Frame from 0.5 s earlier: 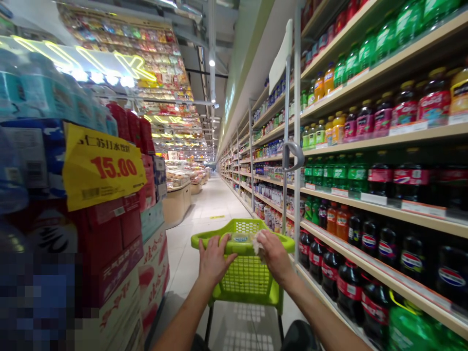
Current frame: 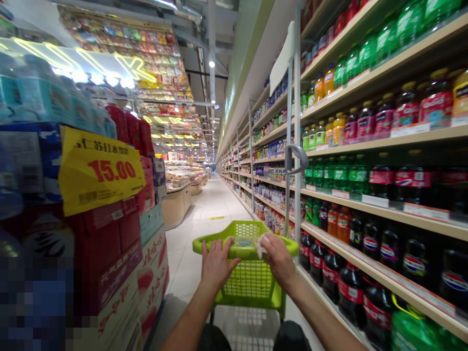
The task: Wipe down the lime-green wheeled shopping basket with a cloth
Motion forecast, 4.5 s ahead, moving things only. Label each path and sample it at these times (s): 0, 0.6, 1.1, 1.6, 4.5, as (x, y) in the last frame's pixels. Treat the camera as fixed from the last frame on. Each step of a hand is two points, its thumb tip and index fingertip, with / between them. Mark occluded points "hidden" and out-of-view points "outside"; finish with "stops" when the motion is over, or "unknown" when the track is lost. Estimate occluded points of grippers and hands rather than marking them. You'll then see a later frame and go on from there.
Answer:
small white cloth: (262, 246) (289, 236) (275, 237) (254, 243) (254, 244)
left hand: (237, 257)/(232, 239) (250, 257)/(241, 238) (242, 255)/(230, 239) (233, 256)/(229, 240) (246, 251)/(252, 244)
right hand: (272, 251)/(264, 241) (287, 242)/(281, 233) (276, 243)/(269, 233) (261, 248)/(253, 240) (292, 266)/(276, 249)

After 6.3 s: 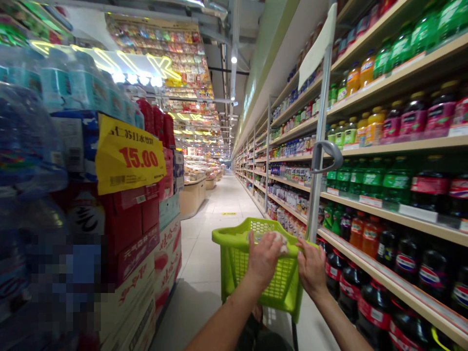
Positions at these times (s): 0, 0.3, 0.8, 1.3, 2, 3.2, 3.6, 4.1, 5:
small white cloth: (280, 243) (239, 232) (242, 234) (228, 231) (250, 237) (256, 240) (242, 235) (256, 239) (293, 241)
left hand: (273, 248)/(278, 241) (244, 240)/(250, 231) (243, 243)/(249, 233) (228, 240)/(233, 230) (240, 245)/(248, 237) (250, 251)/(257, 242) (239, 246)/(246, 235) (244, 249)/(244, 233) (242, 245)/(241, 236)
right hand: (301, 253)/(297, 238) (302, 252)/(297, 239) (301, 252)/(297, 240) (301, 252)/(296, 241) (302, 253)/(298, 240) (303, 253)/(298, 240) (302, 252)/(297, 240) (259, 246)/(253, 236) (298, 245)/(291, 235)

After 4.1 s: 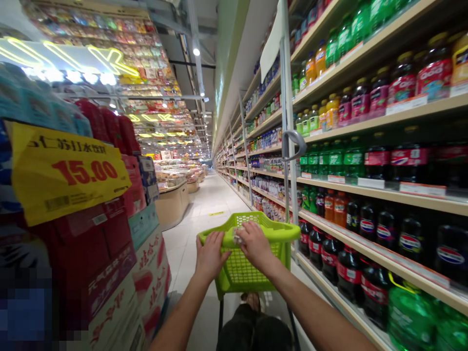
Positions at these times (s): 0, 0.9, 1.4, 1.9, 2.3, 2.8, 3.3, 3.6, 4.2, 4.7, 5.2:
lime-green wheeled shopping basket: (250, 255) (247, 257) (247, 257) (247, 258) (247, 258) (246, 257) (245, 257) (244, 258) (242, 252) (229, 249) (227, 256)
small white cloth: (238, 236) (273, 230) (252, 238) (251, 237) (277, 227) (272, 226) (278, 225) (257, 234) (255, 224) (235, 235) (253, 232)
left hand: (228, 249)/(226, 232) (225, 245)/(223, 236) (227, 246)/(224, 236) (227, 246)/(225, 236) (229, 247)/(226, 237) (228, 247)/(226, 237) (228, 247)/(226, 237) (224, 245)/(219, 237) (235, 245)/(234, 235) (236, 243)/(234, 232) (250, 250)/(246, 232)
right hand: (242, 243)/(235, 234) (278, 233)/(271, 225) (262, 239)/(253, 231) (255, 241)/(249, 230) (277, 231)/(271, 223) (275, 232)/(267, 223) (279, 233)/(270, 223) (260, 240)/(251, 233) (259, 235)/(253, 223) (247, 234)/(236, 225) (259, 237)/(250, 231)

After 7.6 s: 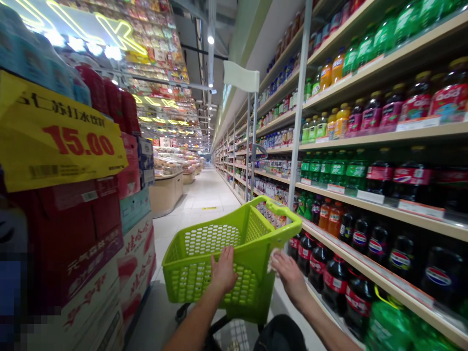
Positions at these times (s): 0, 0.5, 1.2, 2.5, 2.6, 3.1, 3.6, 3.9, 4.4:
small white cloth: (273, 260) (247, 261) (260, 236) (209, 264) (190, 268) (200, 264) (179, 264) (209, 259) (213, 257)
left hand: (231, 274)/(231, 247) (222, 278)/(223, 251) (199, 283)/(203, 256) (199, 269)/(210, 259) (181, 274)/(194, 260) (199, 275)/(203, 255) (176, 274)/(184, 257) (198, 267)/(206, 254) (203, 266)/(211, 252)
right hand: (283, 263)/(272, 257) (255, 260)/(246, 258) (260, 242)/(252, 238) (249, 262)/(242, 245) (249, 262)/(242, 246) (246, 262)/(241, 246) (245, 263)/(241, 247) (252, 257)/(247, 243) (258, 253)/(253, 240)

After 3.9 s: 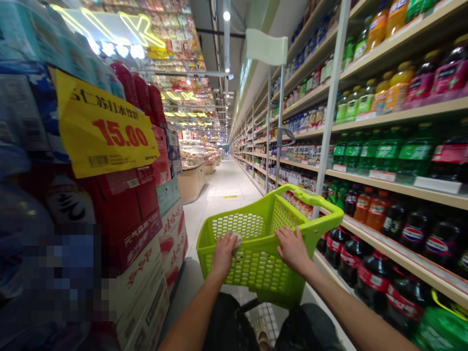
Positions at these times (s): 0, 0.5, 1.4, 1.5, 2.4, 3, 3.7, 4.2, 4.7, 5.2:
small white cloth: (236, 243) (240, 242) (262, 237) (251, 235) (252, 241) (285, 233) (285, 244) (256, 259) (236, 262) (223, 272)
left hand: (227, 249)/(234, 238) (231, 249)/(238, 236) (252, 244)/(260, 235) (243, 244)/(250, 234) (242, 264)/(241, 237) (241, 263)/(242, 236) (237, 264)/(239, 237) (222, 267)/(223, 240) (225, 262)/(228, 242) (233, 267)/(239, 269)
right hand: (281, 244)/(274, 231) (286, 242)/(280, 228) (283, 246)/(276, 231) (284, 246)/(276, 231) (253, 242)/(247, 238) (293, 236)/(282, 228) (290, 253)/(279, 245) (254, 265)/(245, 261) (246, 269)/(233, 260) (226, 289)/(220, 262)

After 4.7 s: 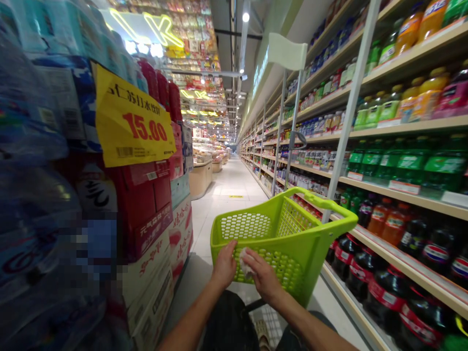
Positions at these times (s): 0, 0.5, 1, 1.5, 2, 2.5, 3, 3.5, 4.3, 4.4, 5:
lime-green wheeled shopping basket: (274, 249) (273, 245) (267, 240) (265, 233) (264, 227) (266, 229) (263, 240) (262, 237) (263, 243) (261, 243) (266, 246)
small white cloth: (246, 262) (233, 271) (236, 258) (250, 245) (259, 233) (274, 231) (298, 254) (309, 230) (328, 215) (299, 227) (307, 220)
left hand: (234, 261)/(237, 242) (243, 267)/(249, 269) (216, 242)/(221, 235) (230, 243)/(234, 230) (250, 236)/(256, 228) (251, 238)/(256, 231) (247, 254)/(255, 234) (244, 254)/(252, 234) (246, 260)/(254, 238) (246, 261)/(255, 239) (248, 264)/(254, 240)
right hand: (255, 271)/(242, 260) (235, 288)/(230, 261) (232, 266)/(227, 261) (249, 252)/(242, 244) (263, 242)/(258, 233) (278, 243)/(270, 236) (303, 255)/(292, 249) (318, 241)/(306, 231) (325, 220)/(316, 216) (311, 225)/(304, 223) (311, 226)/(304, 221)

